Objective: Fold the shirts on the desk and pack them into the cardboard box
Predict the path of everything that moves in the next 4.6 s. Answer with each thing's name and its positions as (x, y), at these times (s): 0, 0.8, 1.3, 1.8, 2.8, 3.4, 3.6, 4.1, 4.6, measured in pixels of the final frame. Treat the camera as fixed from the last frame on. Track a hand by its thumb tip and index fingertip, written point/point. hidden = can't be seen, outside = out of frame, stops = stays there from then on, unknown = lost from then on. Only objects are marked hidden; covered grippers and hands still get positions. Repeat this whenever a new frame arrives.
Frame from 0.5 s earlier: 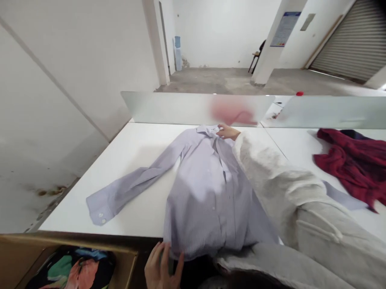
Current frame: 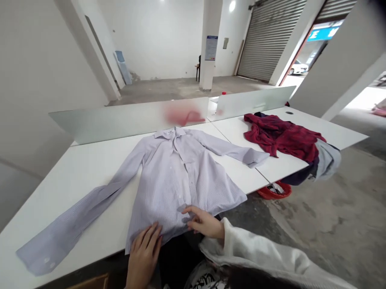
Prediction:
lavender striped button-up shirt: (180, 177) (184, 178) (183, 174) (185, 179) (185, 177) (185, 169) (182, 172) (183, 175) (183, 175)
left hand: (159, 238)/(163, 227) (147, 250)/(140, 250) (139, 249)/(138, 253) (138, 253)/(133, 255) (196, 164)/(195, 161) (236, 166)/(236, 166) (223, 158)/(225, 159) (169, 151)/(168, 149) (168, 145)/(163, 141)
right hand: (186, 226)/(181, 215) (202, 215)/(200, 220) (232, 188)/(231, 186) (247, 186)/(248, 181) (255, 198)/(249, 201) (272, 155)/(271, 158) (283, 161)/(286, 160) (232, 153)/(229, 146) (176, 141)/(178, 135)

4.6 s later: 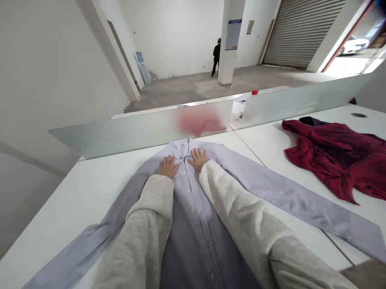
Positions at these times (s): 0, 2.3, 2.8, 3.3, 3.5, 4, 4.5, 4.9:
lavender striped button-up shirt: (196, 207) (196, 200) (196, 207) (196, 219) (201, 248) (192, 220) (195, 215) (197, 211)
left hand: (178, 164)/(173, 157) (256, 238)/(250, 217) (267, 245)/(260, 216) (281, 253)/(274, 229) (246, 231)/(253, 214) (93, 274)/(133, 245) (81, 275)/(126, 250) (114, 282)/(125, 248)
right hand: (188, 159)/(191, 150) (345, 215)/(379, 225) unknown

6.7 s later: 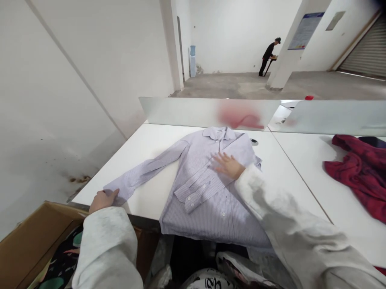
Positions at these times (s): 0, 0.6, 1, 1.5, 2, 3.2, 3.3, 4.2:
right hand: (214, 170)/(213, 158) (180, 181)/(180, 169) (179, 176)/(180, 168) (195, 139)/(193, 144) (281, 169)/(275, 164) (268, 220)/(271, 205) (276, 220)/(276, 207) (245, 218)/(243, 204)

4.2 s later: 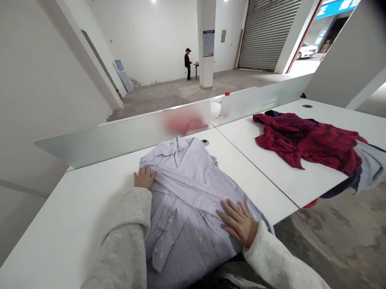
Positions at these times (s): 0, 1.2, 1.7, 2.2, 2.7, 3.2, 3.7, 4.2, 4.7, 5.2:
left hand: (154, 172)/(148, 167) (135, 181)/(137, 182) (136, 183)/(136, 186) (154, 192)/(156, 186) (163, 192)/(165, 183) (162, 194)/(162, 185) (187, 205)/(193, 197) (183, 203)/(189, 199) (193, 204)/(197, 197) (193, 205)/(195, 203)
right hand: (224, 228)/(218, 214) (139, 164)/(143, 164) (141, 160)/(144, 165) (166, 158)/(164, 158) (211, 206)/(208, 198) (215, 198)/(215, 193) (215, 216)/(211, 201) (216, 203)/(211, 196) (217, 201)/(216, 202) (225, 200)/(221, 197)

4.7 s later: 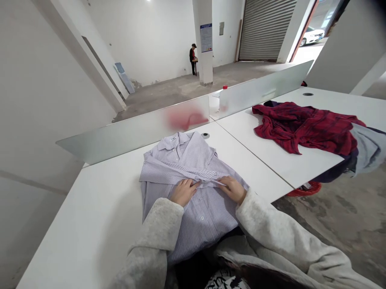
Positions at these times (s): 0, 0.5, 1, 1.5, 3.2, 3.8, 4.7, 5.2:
lavender striped button-up shirt: (191, 186) (191, 186) (191, 187) (189, 187) (192, 189) (194, 194) (196, 200) (195, 189)
left hand: (197, 189)/(200, 183) (197, 190)/(199, 188) (213, 195)/(216, 190) (207, 192)/(207, 182) (149, 273)/(154, 274) (151, 286)/outside outside (201, 166)/(204, 164)
right hand: (218, 185)/(217, 187) (225, 185)/(222, 183) (229, 180)/(219, 176) (222, 189)/(215, 180) (262, 213)/(259, 213) unknown

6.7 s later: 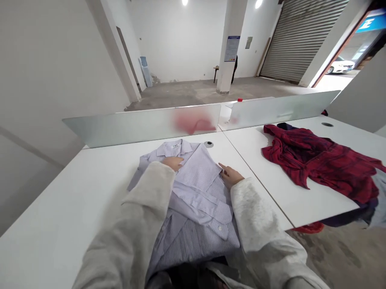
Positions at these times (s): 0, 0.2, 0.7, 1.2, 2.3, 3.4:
lavender striped button-up shirt: (188, 197) (188, 197) (188, 197) (184, 201) (185, 203) (184, 214)
left hand: (182, 165)/(184, 161) (153, 187)/(157, 178) outside unknown
right hand: (223, 174)/(219, 164) (234, 190)/(230, 185) (258, 250)/(258, 244) (264, 248)/(264, 238) (258, 264)/(267, 246) (272, 251)/(261, 237)

